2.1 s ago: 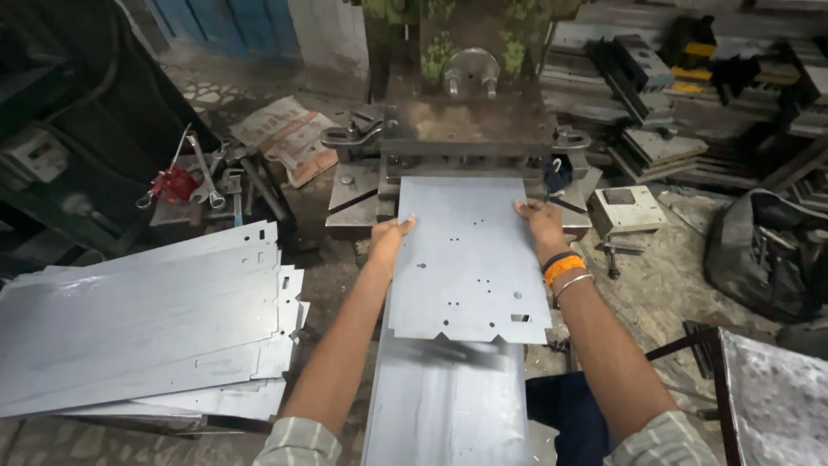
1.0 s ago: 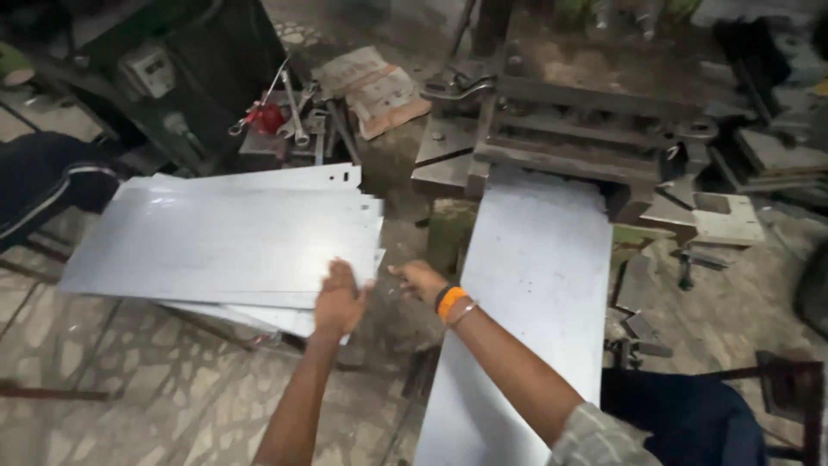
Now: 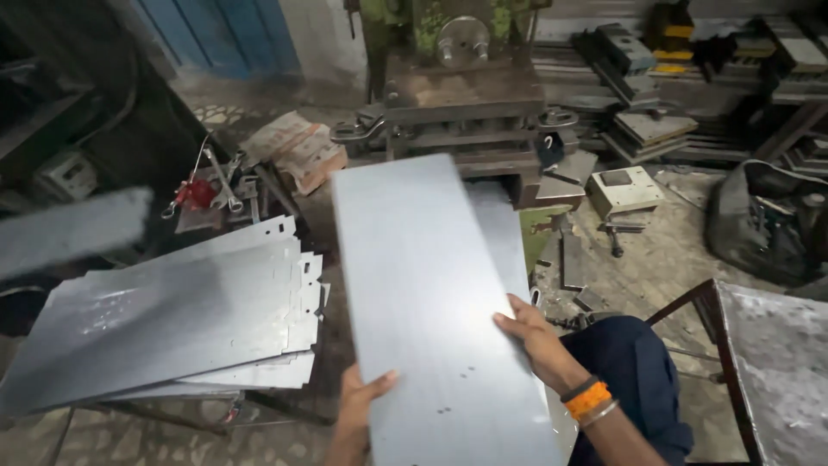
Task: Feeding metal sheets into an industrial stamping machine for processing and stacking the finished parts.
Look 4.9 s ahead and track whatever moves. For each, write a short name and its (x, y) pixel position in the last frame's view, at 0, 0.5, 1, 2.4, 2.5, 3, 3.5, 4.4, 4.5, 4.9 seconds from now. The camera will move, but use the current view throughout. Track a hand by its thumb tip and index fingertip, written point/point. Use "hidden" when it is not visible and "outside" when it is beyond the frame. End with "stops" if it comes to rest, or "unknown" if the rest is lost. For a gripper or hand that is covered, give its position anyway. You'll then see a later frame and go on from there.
punched metal sheet: (433, 317) (492, 267) (481, 209) (478, 218) (479, 219) (453, 320) stops
punched metal sheet: hidden hidden hidden hidden hidden hidden (139, 291) (200, 311) (217, 309) (293, 323)
left hand: (390, 380)/(393, 365) (431, 259)/(429, 256) (436, 190)/(429, 184) (437, 191)/(428, 189) (437, 191)/(428, 185) (393, 219)/(392, 246) (369, 235)/(372, 247) (243, 350)/(221, 378) (212, 339)/(233, 354) (266, 360)/(273, 354)
right hand: (499, 319)/(509, 299) (538, 232)/(541, 226) (522, 172)/(524, 169) (517, 174)/(520, 174) (516, 173)/(518, 172) (527, 237)/(538, 257) (439, 246)/(439, 255) (331, 307)/(334, 307) (329, 306)/(331, 306) (453, 270)/(430, 287)

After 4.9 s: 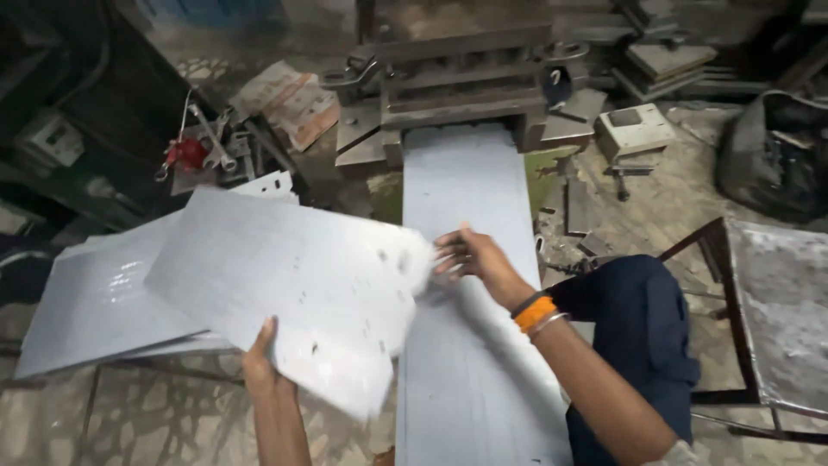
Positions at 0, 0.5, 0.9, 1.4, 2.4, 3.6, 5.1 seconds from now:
punched metal sheet: (295, 287) (484, 272) (511, 239) (471, 167) (470, 166) (463, 213) (480, 300)
left hand: (270, 326)/(277, 318) (439, 310)/(435, 291) (471, 256)/(458, 247) (430, 163)/(415, 156) (430, 151)/(420, 147) (401, 216)/(393, 220) (233, 302)/(237, 303)
right hand: (465, 225)/(439, 244) (539, 260)/(530, 242) (560, 213)/(559, 206) (520, 132)/(518, 126) (513, 125)/(516, 123) (541, 172)/(540, 193) (390, 233)/(384, 259)

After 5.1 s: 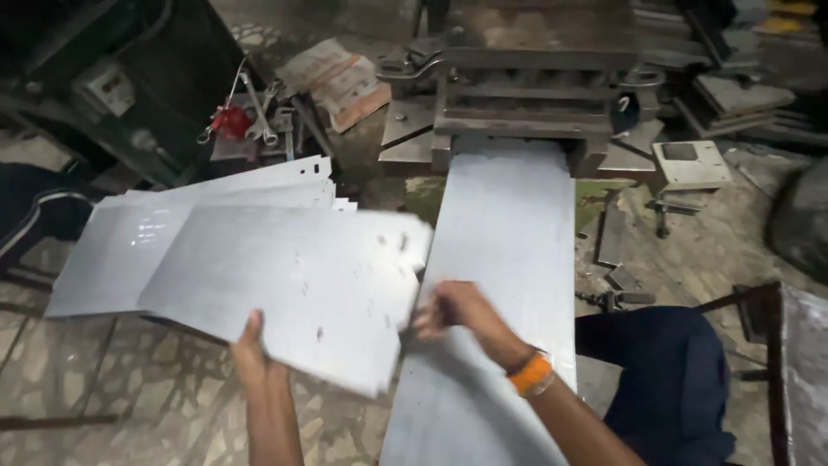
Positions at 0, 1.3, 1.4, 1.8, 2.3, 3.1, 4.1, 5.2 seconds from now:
punched metal sheet: (291, 287) (546, 259) (539, 234) (543, 196) (544, 198) (541, 205) (530, 333) (530, 333)
punched metal sheet: hidden hidden hidden hidden hidden hidden (213, 253) (446, 307)
left hand: (254, 314)/(257, 313) (485, 239)/(489, 238) (498, 208)/(488, 206) (513, 153)/(499, 154) (513, 153)/(501, 151) (515, 158)/(499, 151) (362, 267)/(357, 261) (395, 336)/(395, 318)
right hand: (444, 284)/(432, 310) (627, 230)/(627, 221) (626, 196)/(621, 192) (615, 147)/(617, 143) (611, 148)/(615, 147) (604, 150)/(607, 147) (352, 267)/(366, 267) (593, 283)/(581, 280)

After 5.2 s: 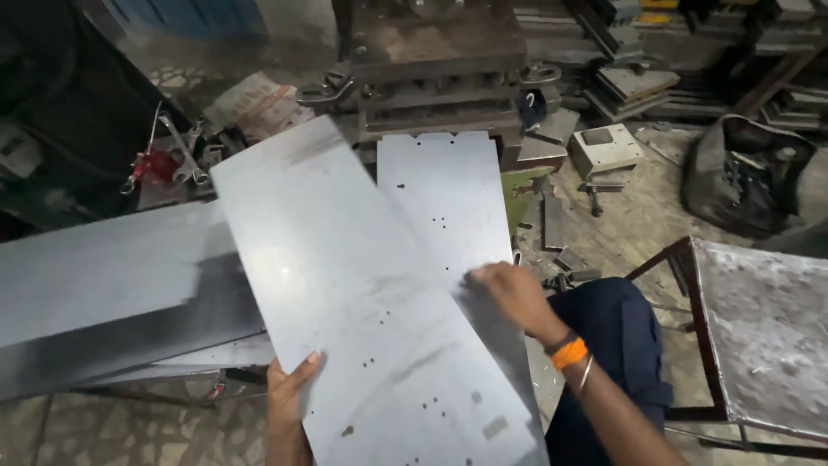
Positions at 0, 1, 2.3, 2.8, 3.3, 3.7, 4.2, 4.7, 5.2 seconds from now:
punched metal sheet: (362, 324) (470, 275) (458, 191) (459, 189) (456, 187) (456, 192) (459, 202) (459, 302) (466, 302)
left hand: (311, 362)/(312, 344) (427, 301)/(424, 289) (417, 167)/(407, 158) (417, 166)/(406, 157) (416, 167)/(408, 166) (417, 166)/(407, 168) (417, 179)/(402, 177) (413, 342)/(408, 323) (404, 325)/(368, 301)
right hand: (481, 276)/(475, 275) (532, 257)/(539, 273) (502, 143)/(506, 137) (499, 141)/(504, 138) (497, 142)/(500, 142) (496, 144)/(499, 144) (507, 158)/(509, 157) (520, 315)/(522, 290) (524, 307)/(546, 286)

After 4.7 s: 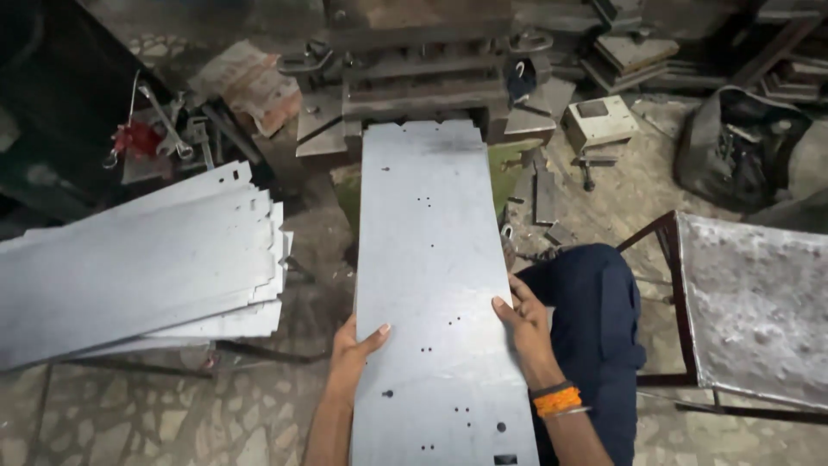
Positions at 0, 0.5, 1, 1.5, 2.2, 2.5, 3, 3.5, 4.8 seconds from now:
punched metal sheet: (433, 291) (451, 303) (444, 309) (453, 320) (421, 309) (407, 217) stops
punched metal sheet: hidden hidden hidden hidden hidden hidden hidden (127, 276) (133, 303)
left hand: (385, 333)/(382, 314) (378, 315)/(341, 291) (387, 306)/(377, 308) (398, 313)/(376, 316) (369, 316)/(365, 311) (283, 269)/(278, 266) (336, 262)/(341, 258) (388, 231)/(366, 202) (197, 336)/(146, 364)
right hand: (496, 304)/(499, 278) (502, 294)/(525, 272) (493, 284)/(506, 283) (508, 286)/(508, 290) (482, 291)/(508, 283) (383, 274)/(383, 246) (367, 246)/(363, 238) (395, 235)/(405, 203) (284, 299)/(286, 297)

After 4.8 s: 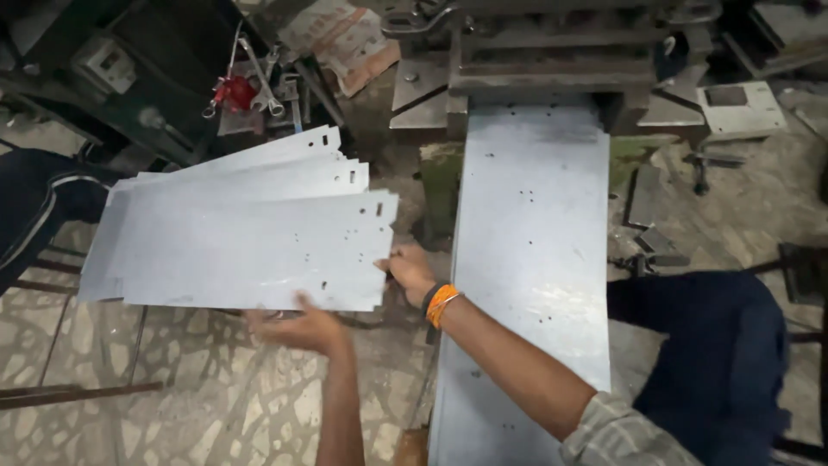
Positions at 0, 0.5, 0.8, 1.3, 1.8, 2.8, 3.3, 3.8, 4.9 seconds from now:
punched metal sheet: (259, 252) (400, 336) (556, 314) (605, 255) (581, 158) (578, 148) (571, 151) (574, 156) (595, 351)
left hand: (299, 288)/(254, 308) (322, 330)/(317, 316) (455, 308)/(456, 289) (470, 222)/(478, 219) (511, 128)/(497, 119) (511, 119)/(499, 110) (511, 116)/(496, 112) (512, 120)/(498, 121) (490, 342)/(485, 310)
right hand: (379, 262)/(381, 261) (611, 280)/(568, 282) (625, 296)/(604, 273) (651, 230)/(656, 213) (630, 117)/(634, 103) (633, 103)/(636, 93) (625, 105)/(628, 99) (626, 109)/(631, 103) (621, 344)/(626, 312)

